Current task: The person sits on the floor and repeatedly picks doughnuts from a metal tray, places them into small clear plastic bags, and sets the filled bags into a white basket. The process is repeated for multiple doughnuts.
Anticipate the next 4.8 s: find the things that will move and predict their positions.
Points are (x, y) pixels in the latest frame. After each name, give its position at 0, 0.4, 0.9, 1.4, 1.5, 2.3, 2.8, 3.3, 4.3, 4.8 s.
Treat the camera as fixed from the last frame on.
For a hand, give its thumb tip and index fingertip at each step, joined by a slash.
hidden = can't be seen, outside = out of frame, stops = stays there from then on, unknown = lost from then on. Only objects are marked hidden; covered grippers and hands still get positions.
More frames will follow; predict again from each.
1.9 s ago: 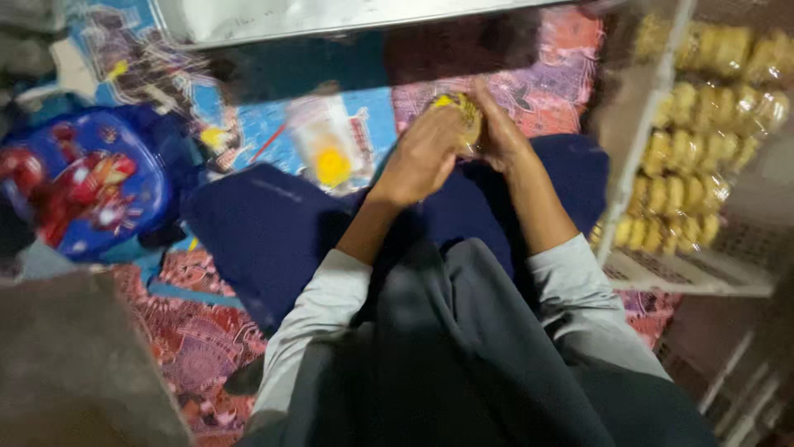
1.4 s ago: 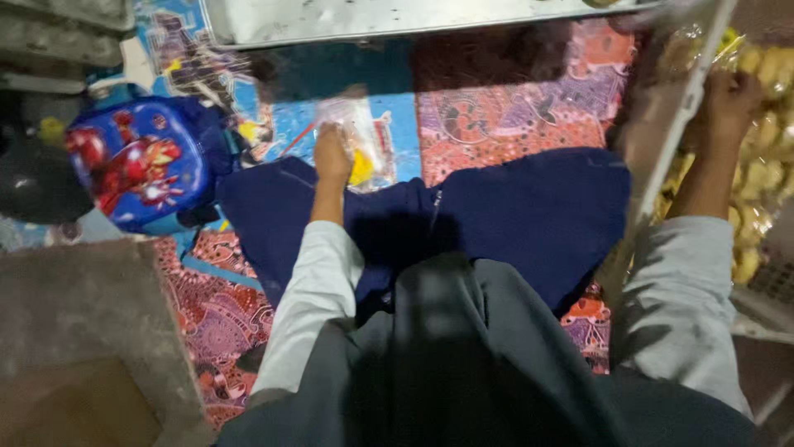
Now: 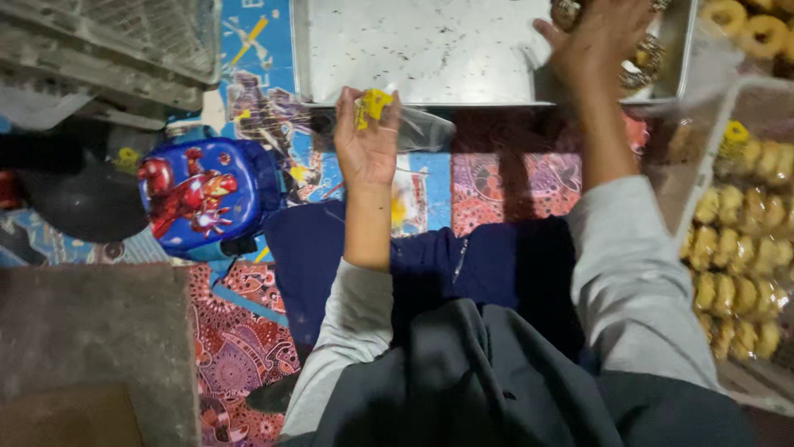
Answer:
chocolate sprinkle doughnut: (573, 12) (418, 120) (408, 168) (319, 279) (318, 280) (329, 284) (319, 278) (311, 257) (388, 221) (442, 195)
clear plastic bag with yellow label: (387, 119) (346, 100) (387, 161) (321, 270) (316, 273) (327, 273) (315, 272) (310, 256) (387, 220) (442, 195)
clear plastic bag with yellow label: hidden hidden hidden hidden hidden hidden hidden hidden (391, 185) (408, 171)
left hand: (343, 100)/(353, 99) (308, 102)/(331, 81) (404, 199)/(370, 166) (316, 249)/(318, 241) (323, 243)/(326, 232) (327, 257)/(332, 247) (286, 263)/(303, 244) (299, 255)/(308, 266) (375, 159)/(361, 137) (394, 168)/(393, 162)
right hand: (532, 27)/outside (419, 137)/(436, 93) (388, 178)/(385, 128) (334, 266)/(334, 263) (339, 261)/(325, 250) (353, 222)/(334, 194) (346, 243)/(340, 237) (345, 234)/(354, 235) (394, 165)/(396, 153) (423, 163)/(418, 154)

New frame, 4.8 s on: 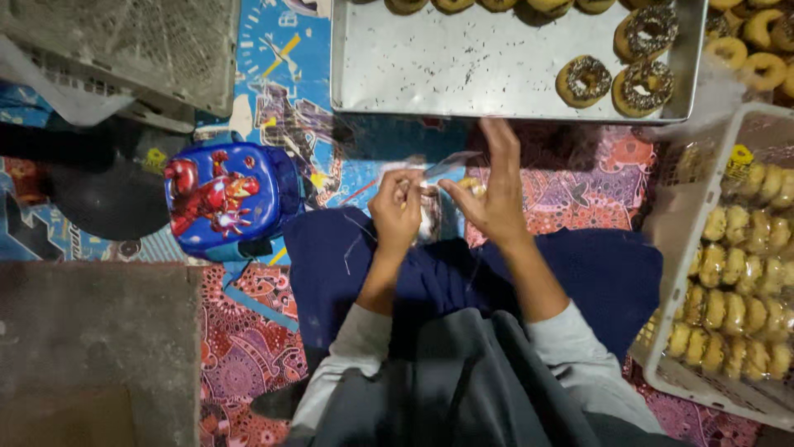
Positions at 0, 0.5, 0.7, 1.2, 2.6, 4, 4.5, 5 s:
chocolate sprinkle doughnut: (583, 81) (583, 81) (583, 81) (583, 81) (418, 170) (349, 266) (359, 258) (352, 260)
clear plastic bag with yellow label: (432, 186) (427, 188) (431, 181) (444, 174) (394, 155) (351, 255) (358, 256) (353, 261)
left hand: (419, 183)/(418, 177) (423, 182)/(426, 173) (429, 172)/(431, 162) (435, 173)/(438, 169) (359, 156)/(387, 125) (333, 267)/(316, 255) (341, 256)/(347, 254) (327, 262)/(335, 267)
right hand: (447, 176)/(443, 168) (445, 186)/(448, 179) (449, 170)/(452, 166) (455, 173)/(457, 165) (425, 192)/(435, 149) (386, 266)/(376, 253) (373, 245)/(365, 234) (367, 244)/(364, 241)

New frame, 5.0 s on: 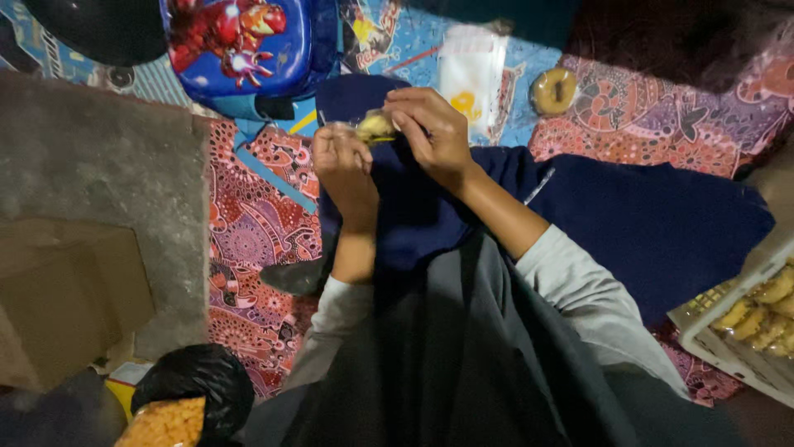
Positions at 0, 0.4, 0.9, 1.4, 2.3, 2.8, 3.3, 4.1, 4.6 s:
chocolate sprinkle doughnut: (553, 92) (553, 92) (557, 81) (638, 140) outside stops
clear plastic bag with yellow label: (553, 92) (553, 92) (561, 79) (664, 135) hidden hidden hidden hidden hidden
chocolate sprinkle doughnut: (376, 127) (387, 108) (549, 67) (645, 137) outside stops
clear plastic bag with yellow label: (375, 127) (388, 104) (549, 67) (644, 137) outside stops
chocolate sprinkle doughnut: outside outside outside outside outside outside outside outside (363, 165)
clear plastic bag with yellow label: hidden hidden hidden hidden (526, 43) outside outside outside (375, 139)
left hand: (337, 122)/(346, 129) (367, 130)/(366, 135) (553, 77)/(545, 67) (546, 101)/(563, 68) (525, 40)/outside (532, 24)/outside outside (508, 20)/outside (353, 130)/(361, 124)
right hand: (396, 106)/(393, 100) (414, 104)/(428, 95) (569, 47)/(573, 39) (692, 114)/(655, 92) (537, 43)/(536, 26) (558, 46)/outside outside (505, 8)/outside (379, 151)/(388, 148)

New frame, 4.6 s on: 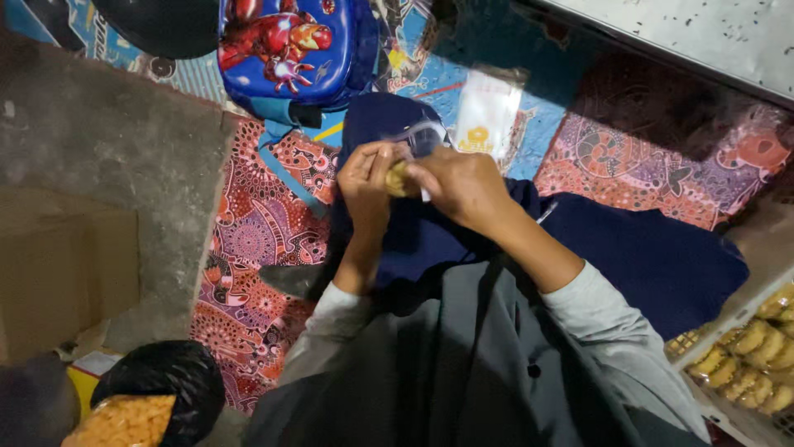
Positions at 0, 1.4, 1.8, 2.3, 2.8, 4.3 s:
chocolate sprinkle doughnut: (401, 179) (426, 127) (552, 109) (572, 126) stops
clear plastic bag with yellow label: (411, 159) (425, 127) (551, 109) (571, 127) stops
chocolate sprinkle doughnut: outside outside outside outside outside (573, 28)
clear plastic bag with yellow label: hidden hidden (475, 102) (498, 84) (532, 54) (542, 26)
left hand: (387, 150)/(395, 146) (403, 144)/(399, 159) (476, 97)/(480, 73) (493, 68)/(487, 26) (526, 50)/(513, 21) (528, 39)/(499, 4)
right hand: (413, 170)/(421, 169) (453, 136)/(454, 140) (568, 97)/(574, 92) (512, 81)/(517, 58) (538, 95)/(548, 64) (542, 65)/(586, 10)

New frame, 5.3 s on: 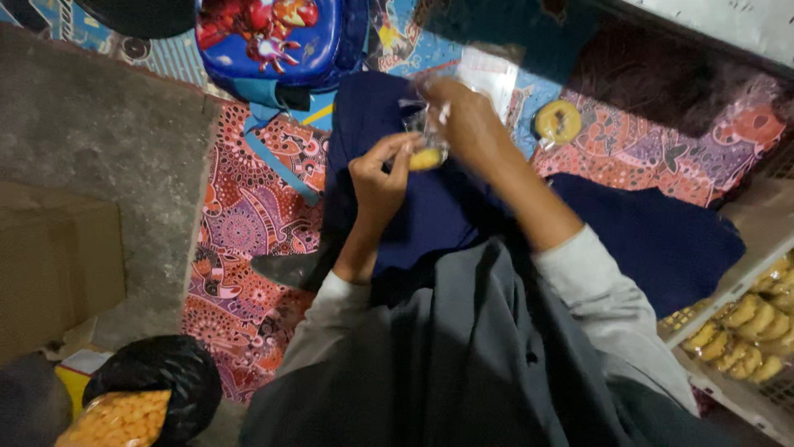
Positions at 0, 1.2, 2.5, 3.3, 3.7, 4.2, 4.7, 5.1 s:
chocolate sprinkle doughnut: (557, 122) (557, 122) (547, 119) (691, 211) (772, 263) stops
chocolate sprinkle doughnut: (426, 155) (418, 156) (550, 112) (685, 203) (763, 255) stops
clear plastic bag with yellow label: (426, 139) (414, 147) (544, 114) (680, 201) (763, 255) stops
clear plastic bag with yellow label: hidden hidden hidden (458, 101) (536, 96) (506, 109) (501, 113) (519, 101)
left hand: (401, 143)/(407, 135) (380, 137)/(392, 136) (558, 122)/(547, 93) (452, 83)/(453, 79) (525, 100)/(533, 85) (449, 73)/(445, 57) (486, 83)/(478, 68) (528, 89)/(519, 62)
right hand: (434, 118)/(426, 93) (430, 104)/(420, 117) (597, 94)/(605, 97) (757, 276)/(758, 273) (547, 81)/(549, 69) (543, 101)/(543, 100) (518, 118)/(545, 99) (540, 105)/(544, 101)

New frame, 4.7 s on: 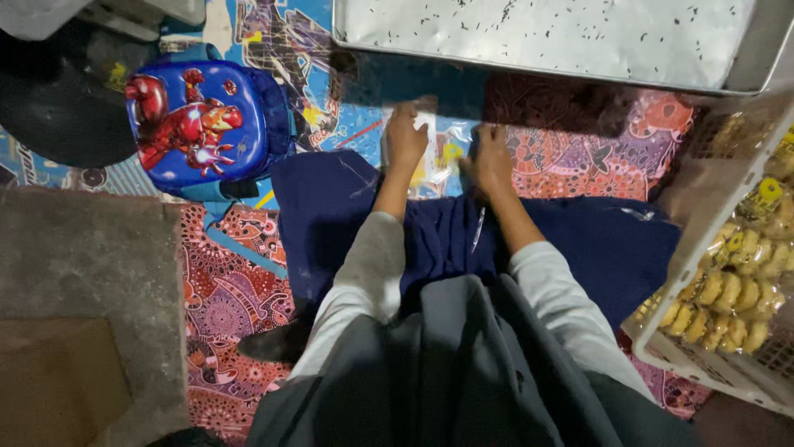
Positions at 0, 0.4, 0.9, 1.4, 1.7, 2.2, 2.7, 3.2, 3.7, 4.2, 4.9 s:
clear plastic bag with yellow label: (447, 151) (453, 145) (451, 147) (473, 114) (484, 118) (435, 146) (418, 30) (301, 10) (283, 26) (333, 54) (339, 220)
chocolate sprinkle doughnut: hidden hidden outside outside outside outside outside outside (342, 65) (357, 78) (342, 237)
left hand: (426, 127)/(415, 116) (459, 132)/(446, 108) (451, 115)/(452, 108) (462, 90)/(459, 71) (487, 112)/(487, 91) (440, 101)/(442, 95) (421, 86)/(378, 49) (246, 5)/outside (266, 37)/outside (316, 53)/(344, 20) (313, 210)/(331, 202)
right hand: (463, 153)/(484, 130) (472, 146)/(475, 142) (484, 127)/(487, 119) (514, 95)/(508, 95) (534, 78)/(535, 53) (465, 136)/(465, 126) (443, 89)/(441, 41) outside (351, 97)/(361, 39) (364, 114)/(369, 64) (341, 227)/(347, 222)

